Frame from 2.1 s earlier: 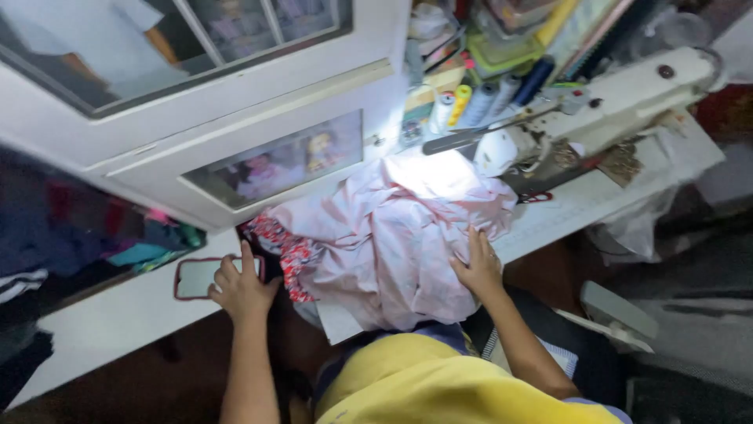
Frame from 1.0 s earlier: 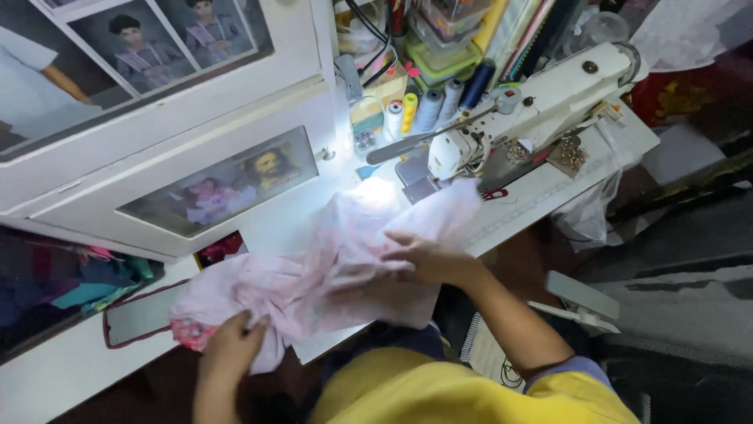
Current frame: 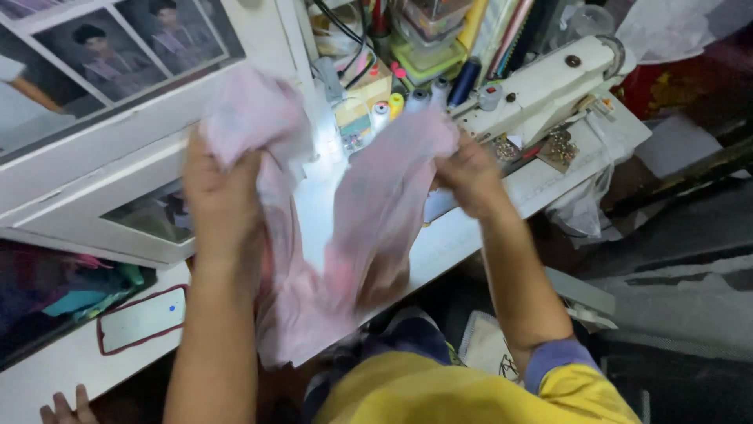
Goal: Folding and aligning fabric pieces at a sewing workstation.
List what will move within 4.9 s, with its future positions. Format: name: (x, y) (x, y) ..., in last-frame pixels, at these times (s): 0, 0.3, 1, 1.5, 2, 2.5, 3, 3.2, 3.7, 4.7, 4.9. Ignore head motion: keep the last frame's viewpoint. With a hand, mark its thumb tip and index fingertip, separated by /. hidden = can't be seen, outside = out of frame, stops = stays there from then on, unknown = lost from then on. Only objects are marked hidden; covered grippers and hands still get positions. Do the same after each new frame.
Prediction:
pale pink patterned fabric garment with red edges: (329, 247) (315, 187) (333, 245) (334, 239) (349, 247) (288, 272) (311, 241) (321, 235) (323, 269) (296, 265) (279, 260)
left hand: (261, 151)/(224, 105) (252, 235)/(183, 193) (367, 288)/(346, 261) (273, 262)/(259, 248) (300, 296)/(276, 280) (100, 96)/(81, 138) (328, 170)/(338, 142) (321, 177)/(309, 131) (285, 229)/(295, 256) (240, 267)/(250, 256) (196, 276)/(207, 263)
right hand: (432, 158)/(436, 134) (473, 153)/(476, 114) (386, 273)/(390, 266) (442, 182)/(443, 177) (409, 301)/(387, 263) (613, 110)/(590, 125) (363, 178)/(355, 136) (370, 157)/(367, 154) (355, 199)/(353, 203) (352, 281)/(350, 270) (377, 229)/(386, 216)

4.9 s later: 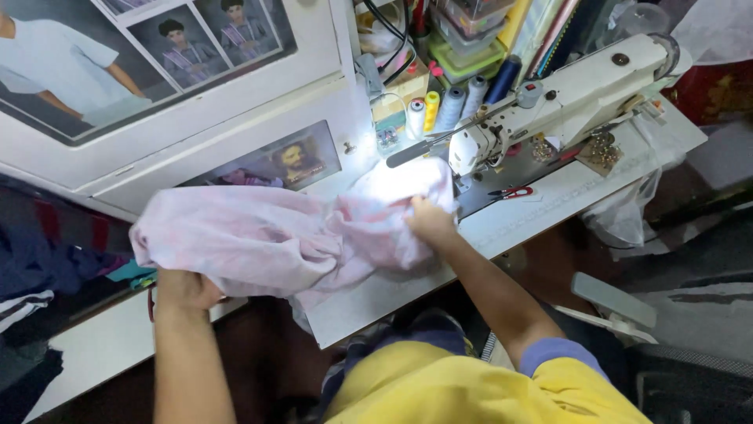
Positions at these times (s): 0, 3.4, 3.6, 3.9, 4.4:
pale pink patterned fabric garment with red edges: (312, 238) (291, 281) (292, 269) (307, 280) (339, 271)
right hand: (406, 217)/(415, 205) (484, 158)/(476, 144) (495, 126)/(481, 107) (499, 46)/(503, 37) (434, 116)/(428, 108)

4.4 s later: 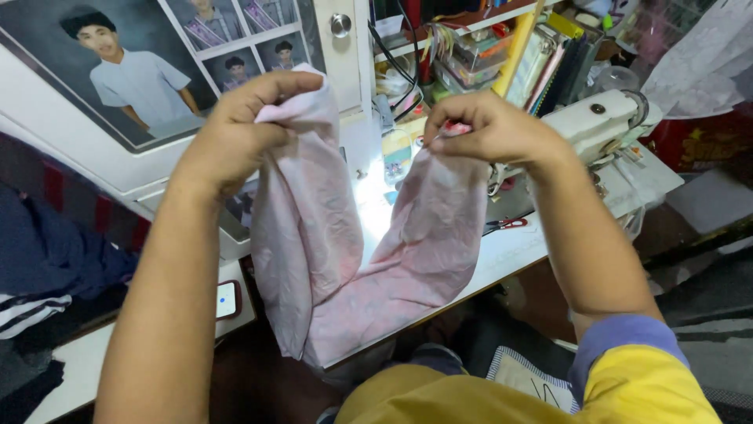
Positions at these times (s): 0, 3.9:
pale pink patterned fabric garment with red edges: (347, 277) (348, 313)
right hand: (431, 150)/(426, 144) (420, 234)/(422, 233)

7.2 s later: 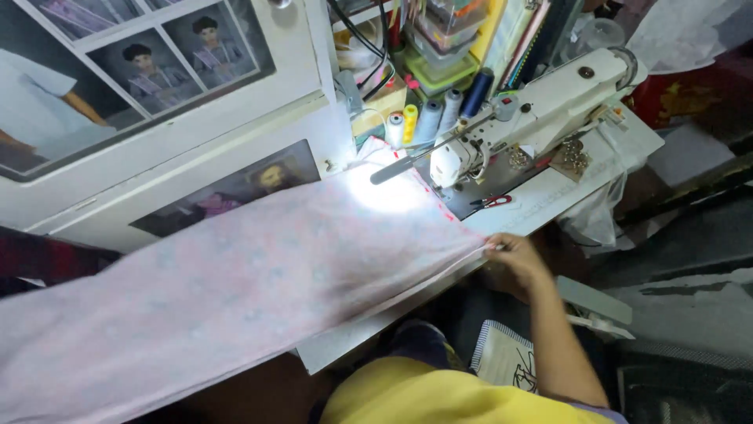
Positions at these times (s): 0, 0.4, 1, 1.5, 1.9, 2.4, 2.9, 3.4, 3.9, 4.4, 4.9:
pale pink patterned fabric garment with red edges: (235, 289) (270, 301) (297, 294) (326, 278) (356, 264) (377, 256) (369, 256) (360, 264) (358, 266) (342, 264) (322, 278)
right hand: (482, 252)/(488, 245) (463, 276)/(462, 269) (442, 285)/(442, 283) (486, 272)/(487, 271) (475, 272)/(483, 261) (474, 287)/(484, 279) (471, 315)/(475, 313) (436, 335)/(437, 330) (398, 318)/(397, 316) (376, 329)/(361, 319) (462, 305)/(474, 281)

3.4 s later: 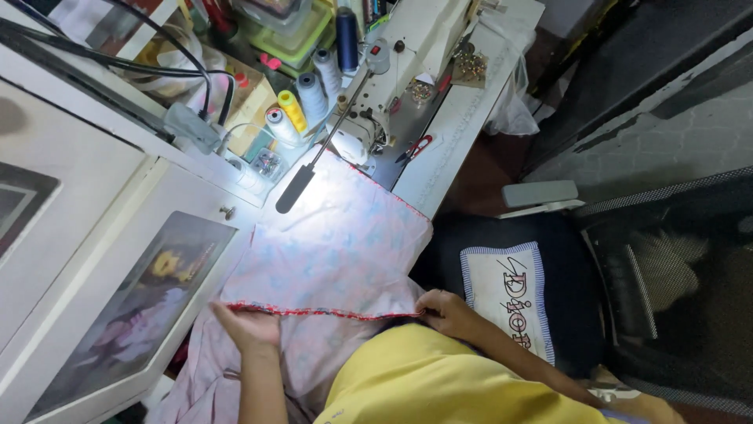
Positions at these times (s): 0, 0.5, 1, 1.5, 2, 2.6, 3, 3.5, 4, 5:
pale pink patterned fabric garment with red edges: (312, 294) (312, 294) (295, 302) (286, 319) (290, 312) (296, 322) (251, 380) (229, 412) outside (212, 345)
left hand: (210, 302)/(238, 272) (236, 298)/(236, 293) (337, 328)/(329, 330) (270, 365)/(271, 358) (171, 400)/(155, 409) (149, 369)/(158, 349) (286, 292)/(278, 292) (319, 290)/(318, 282) (311, 300)/(243, 271) outside
right hand: (417, 316)/(415, 313) (374, 326)/(372, 325) (359, 347)/(340, 347) (428, 267)/(429, 237) (423, 273)/(425, 254) (445, 260)/(443, 238) (365, 273)/(353, 264) (315, 298)/(316, 292) (254, 255)/(251, 249) outside

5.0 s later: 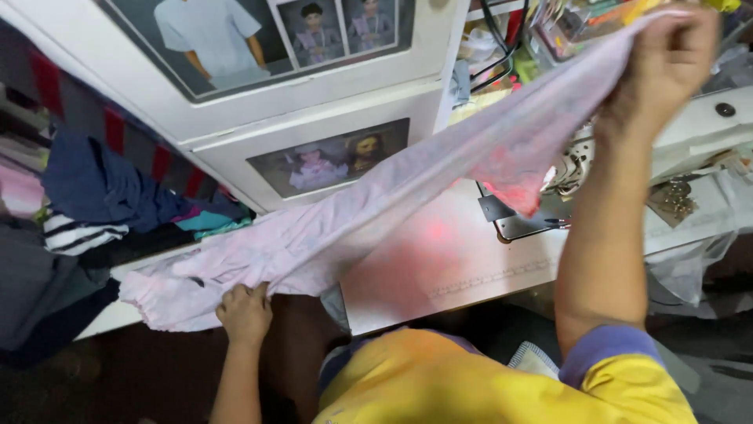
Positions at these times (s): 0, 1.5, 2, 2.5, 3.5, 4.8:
pale pink patterned fabric garment with red edges: (365, 206) (422, 355) (325, 251) (333, 236) (416, 243) (444, 255)
right hand: (667, 8)/(662, 28) (678, 311)/(678, 309) (509, 180)/(487, 187) (475, 149)/(477, 151) (467, 274)/(483, 255) (479, 276)/(491, 255)

